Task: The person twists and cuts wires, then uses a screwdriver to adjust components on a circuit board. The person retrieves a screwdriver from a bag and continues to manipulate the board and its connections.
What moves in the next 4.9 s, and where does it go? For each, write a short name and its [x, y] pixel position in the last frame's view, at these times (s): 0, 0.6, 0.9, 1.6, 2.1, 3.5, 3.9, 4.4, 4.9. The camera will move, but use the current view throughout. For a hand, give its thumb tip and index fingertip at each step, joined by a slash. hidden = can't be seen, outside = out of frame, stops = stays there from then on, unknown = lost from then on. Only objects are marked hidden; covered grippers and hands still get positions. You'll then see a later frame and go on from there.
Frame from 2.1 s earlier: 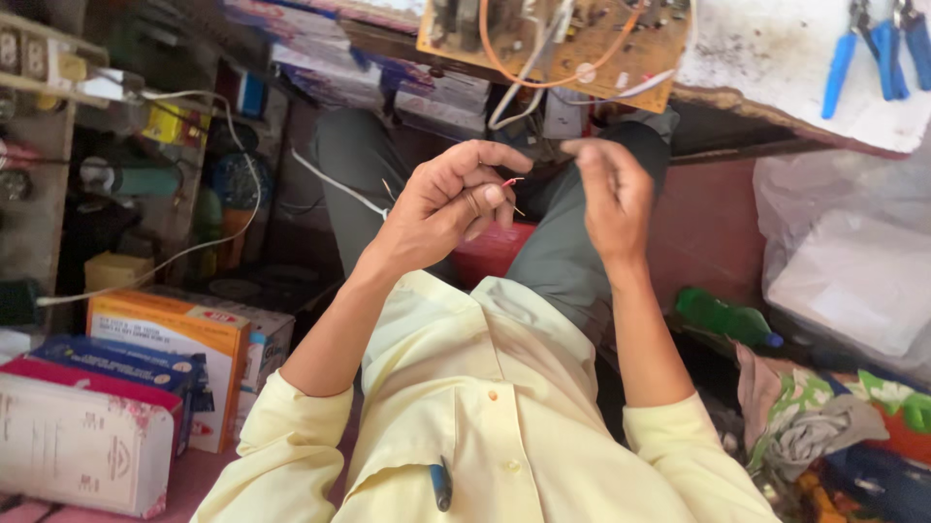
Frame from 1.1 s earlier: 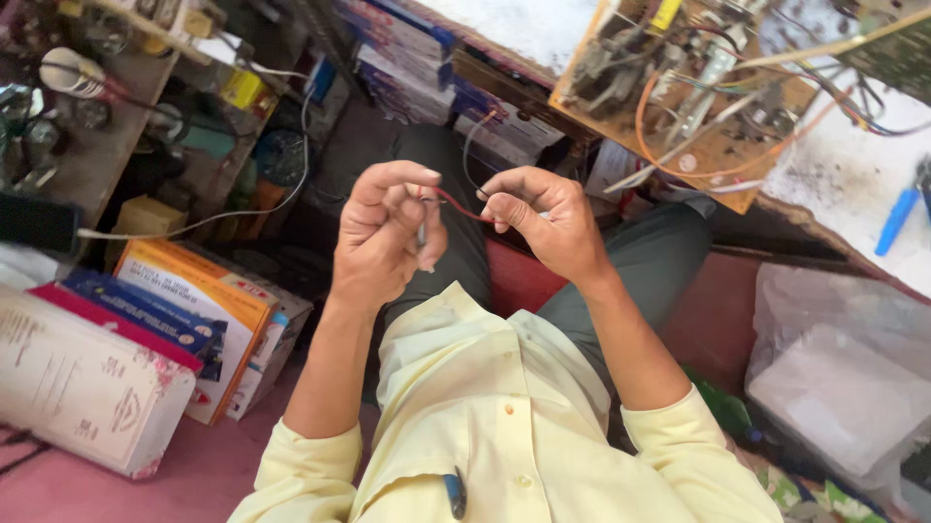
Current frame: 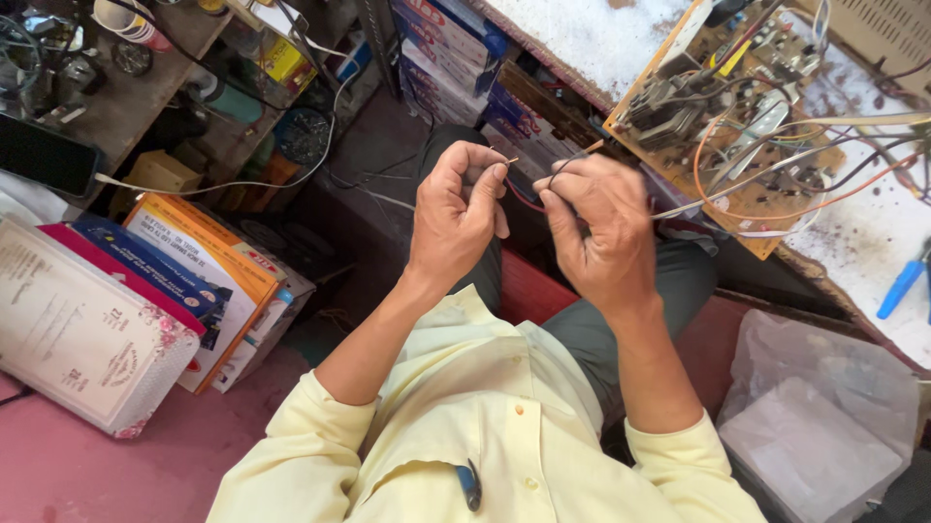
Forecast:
grey cable with stripped ends: [393, 202] [392, 209] [393, 209] [396, 205] [418, 212] [464, 210] stops
red and black lead with white connector: [524, 196] [525, 202] [526, 204] [530, 219] [544, 243] [564, 171] [563, 182] [550, 175] [554, 172]
left hand: [502, 168]/[503, 168] [511, 171]/[519, 177] [514, 174]/[519, 179] [528, 187]/[527, 191] [548, 212]/[544, 218] [546, 218]/[555, 209] [545, 227]/[553, 215] [536, 214]/[542, 201] [545, 228]/[556, 212]
right hand: [545, 194]/[548, 188] [533, 226]/[535, 220] [534, 222]/[536, 216] [548, 223]/[557, 194] [572, 228]/[559, 198] [562, 242]/[577, 219] [565, 229]/[567, 229] [581, 219]/[590, 198] [565, 219]/[559, 222]

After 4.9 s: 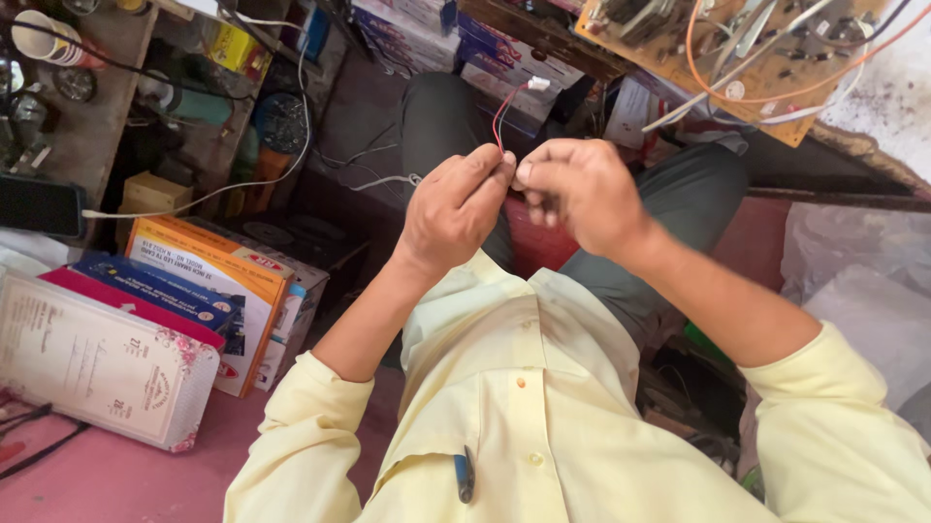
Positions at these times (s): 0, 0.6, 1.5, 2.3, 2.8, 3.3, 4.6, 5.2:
grey cable with stripped ends: [412, 180] [414, 179] [424, 173] [427, 182] [437, 171] [429, 180] [424, 160] [422, 151]
red and black lead with white connector: [502, 112] [510, 116] [527, 117] [529, 129] [546, 146] [560, 133] [541, 211] [534, 219]
left hand: [504, 178]/[510, 158] [508, 178]/[513, 162] [518, 186]/[528, 167] [521, 183]/[521, 173] [530, 183]/[541, 166] [549, 198]/[556, 182] [529, 216]/[539, 207] [521, 223]/[531, 215]
right hand: [530, 162]/[525, 167] [523, 186]/[529, 170] [546, 176]/[537, 199] [553, 176]/[547, 178] [558, 169]/[547, 187] [582, 179]/[571, 189] [566, 204]/[566, 201] [543, 221]/[540, 226]

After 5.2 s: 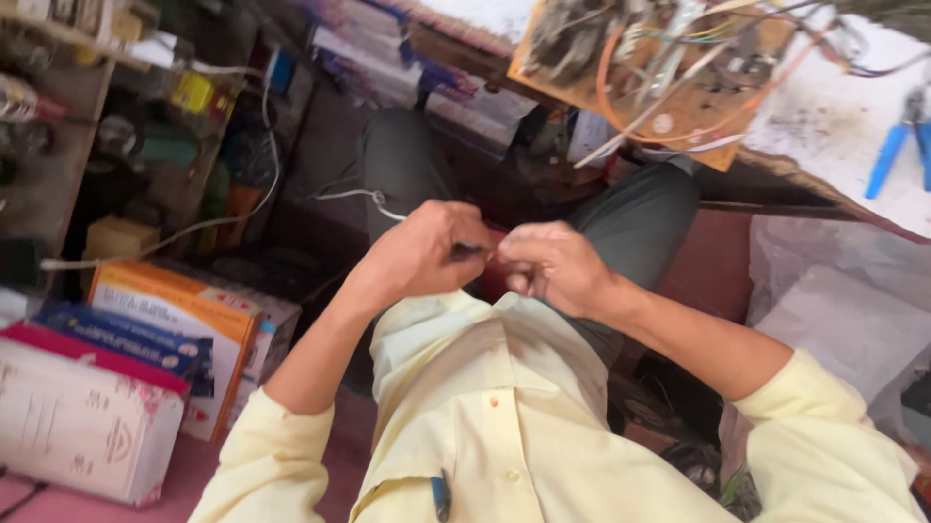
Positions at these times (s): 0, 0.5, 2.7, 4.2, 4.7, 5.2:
grey cable with stripped ends: [378, 198] [392, 219] [376, 219] [365, 215] stops
red and black lead with white connector: [492, 253] [506, 237] [468, 237] [457, 248] stops
blue-handled wire cutters: outside outside hidden [488, 208] [492, 209] [497, 213]
left hand: [479, 258]/[488, 250] [498, 244]/[497, 239] [455, 166]/[453, 164] [470, 184]/[476, 177] [471, 184]/[479, 182] [475, 188]/[482, 188]
right hand: [501, 253]/[500, 258] [516, 252]/[523, 239] unknown

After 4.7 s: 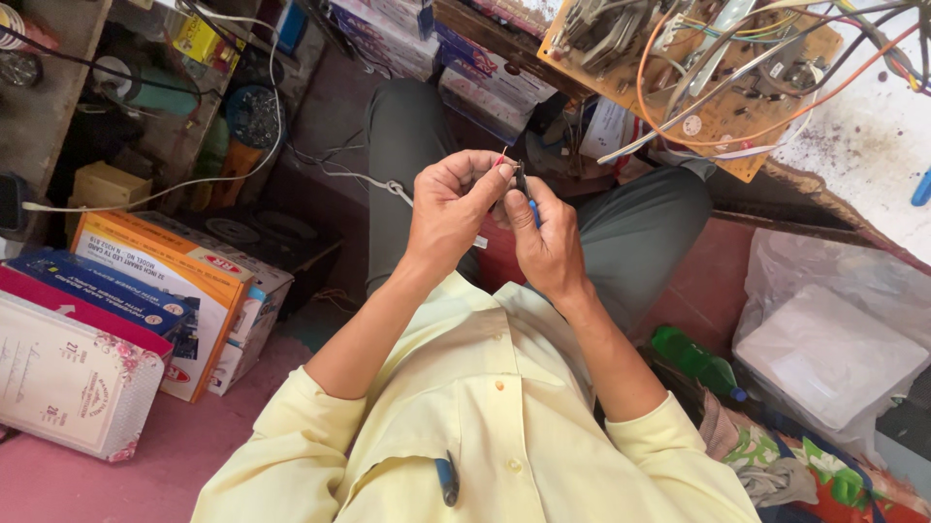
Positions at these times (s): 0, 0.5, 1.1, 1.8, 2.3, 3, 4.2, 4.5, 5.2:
grey cable with stripped ends: [394, 187] [394, 187] [383, 181] [384, 180] [381, 181] [467, 176] [465, 161] [451, 149] [455, 27]
red and black lead with white connector: [480, 235] [480, 239] hidden hidden hidden [467, 236] [484, 231] [462, 213] [536, 83]
blue-handled wire cutters: [529, 198] [531, 201] [538, 201] [538, 210] [536, 209] [676, 259] outside stops
brown main circuit board: [691, 70] [691, 70] [691, 70] [691, 70] [691, 70] [691, 70] [691, 70] [691, 70] [698, 12]
left hand: [505, 168]/[512, 167] [508, 172]/[515, 173] [500, 189]/[508, 177] [500, 194]/[510, 183] [500, 196]/[511, 186] [486, 181]/[488, 175] [467, 165]/[477, 171] [484, 160]/[482, 150] [521, 70]/[559, 29]
right hand: [510, 192]/[502, 192] [511, 191]/[511, 211] [516, 199]/[515, 192] [515, 208]/[517, 199] [520, 199]/[532, 213] [657, 246]/[674, 229] [880, 145]/[884, 150] [755, 194]/[775, 178] [718, 180]/[747, 168]

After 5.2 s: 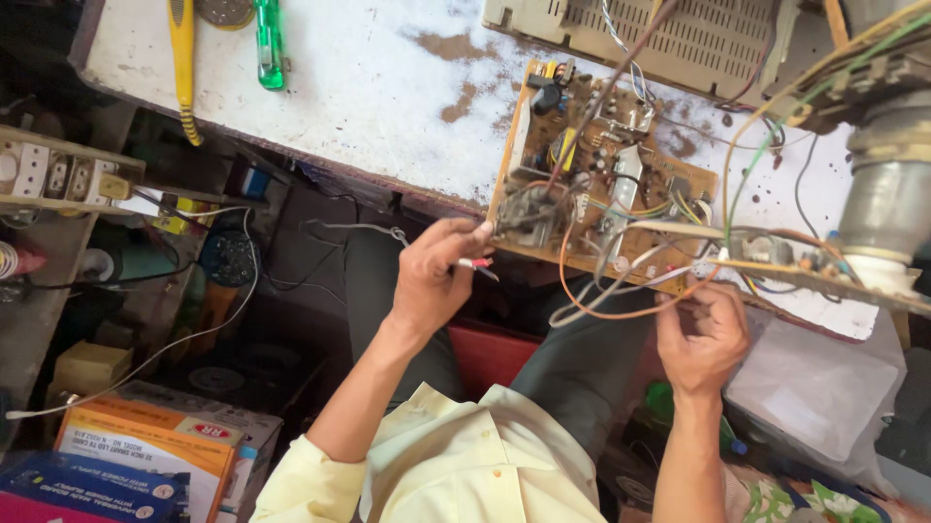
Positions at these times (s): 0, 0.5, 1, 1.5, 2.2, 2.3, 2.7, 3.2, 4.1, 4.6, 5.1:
grey cable with stripped ends: [399, 235] [436, 234] [439, 227] [443, 232] [443, 240] [443, 243] [470, 320] [489, 391] [587, 461] [641, 409] [603, 448]
red and black lead with white connector: [480, 264] [500, 334] [521, 339] [520, 337] [514, 332] [512, 331] [462, 312] [477, 374] outside hidden hidden
brown main circuit board: [604, 182] [608, 190] [620, 187] [621, 191] [618, 191] [619, 193] [595, 216] [617, 256] stops
left hand: [465, 251]/[489, 222] [503, 286]/[510, 266] [523, 293]/[530, 273] [523, 292]/[530, 273] [512, 290]/[527, 269] [511, 288]/[524, 267] [481, 276]/[474, 248] [458, 344]/[458, 328] [453, 298]/[447, 279] [410, 338]/[397, 336] [424, 411]/[416, 396]
right hand: [664, 294]/[687, 283] [710, 282]/[715, 276] [784, 271]/[772, 242] [760, 261]/[772, 243] [734, 256]/[749, 250] [729, 263]/[745, 254] [661, 322]/[669, 321] [616, 375]/[626, 370] [600, 487]/[556, 475] [777, 391]/[774, 389] [712, 373]/[703, 367]

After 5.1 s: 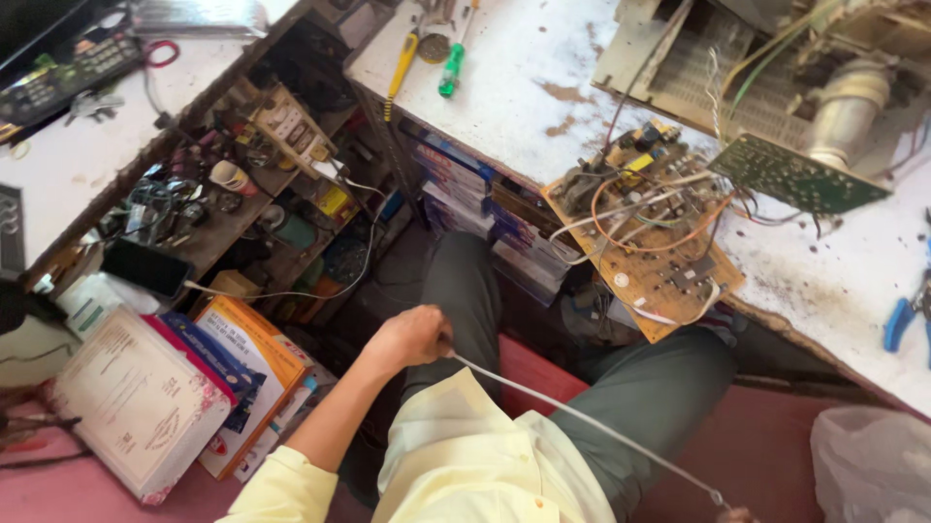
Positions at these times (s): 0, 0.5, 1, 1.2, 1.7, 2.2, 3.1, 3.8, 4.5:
grey cable with stripped ends: [589, 418] [533, 397] stops
brown main circuit board: [643, 230] [643, 230] [627, 228] [625, 226] [628, 224] [627, 222] [622, 224] [628, 236] [611, 237]
left hand: [446, 351]/[444, 339] [577, 324]/[565, 296] [626, 300]/[615, 286] [627, 299]/[618, 287] [627, 297]/[621, 291] [624, 299]/[617, 289] [618, 300]/[609, 288] [618, 301]/[611, 281] [558, 293]/[560, 269]
right hand: [742, 454]/[733, 445] [774, 444]/[787, 440] [709, 206]/[717, 196] [704, 214]/[718, 204] [707, 204]/[719, 202] [699, 222]/[705, 206] [724, 194]/[741, 186] [710, 194]/[718, 194] [809, 252]/[810, 231]

